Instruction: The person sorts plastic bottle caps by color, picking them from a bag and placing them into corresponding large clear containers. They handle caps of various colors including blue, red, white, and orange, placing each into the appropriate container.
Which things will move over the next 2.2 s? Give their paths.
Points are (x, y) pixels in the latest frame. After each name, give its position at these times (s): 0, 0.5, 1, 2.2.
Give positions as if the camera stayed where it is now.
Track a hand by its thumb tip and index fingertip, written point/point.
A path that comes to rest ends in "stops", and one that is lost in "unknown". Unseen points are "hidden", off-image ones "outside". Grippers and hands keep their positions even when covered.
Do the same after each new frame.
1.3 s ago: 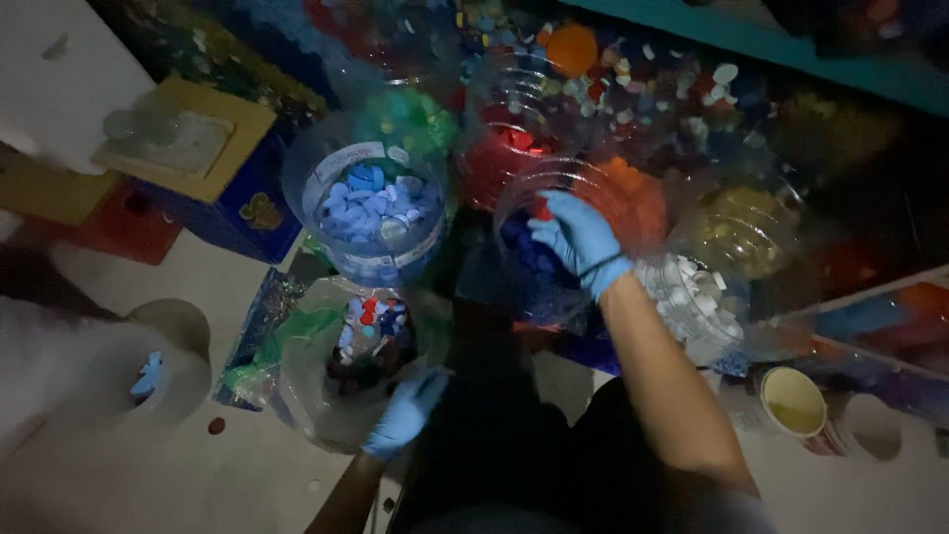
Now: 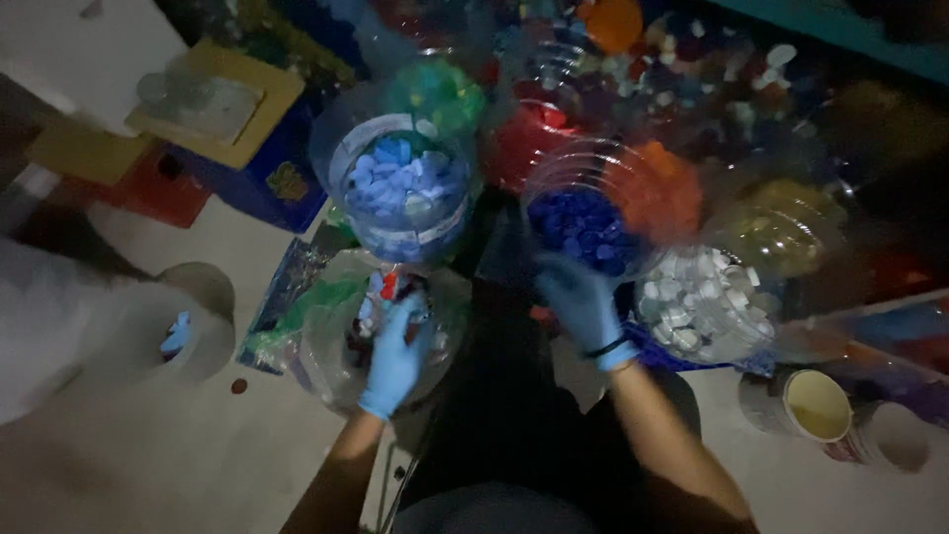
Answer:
left hand: (437, 327)/(422, 298) (393, 371)/(382, 354) (385, 342)/(380, 342) (364, 314)/(372, 311)
right hand: (539, 280)/(534, 260) (554, 289)/(546, 271) (523, 316)/(513, 301) (503, 325)/(495, 313)

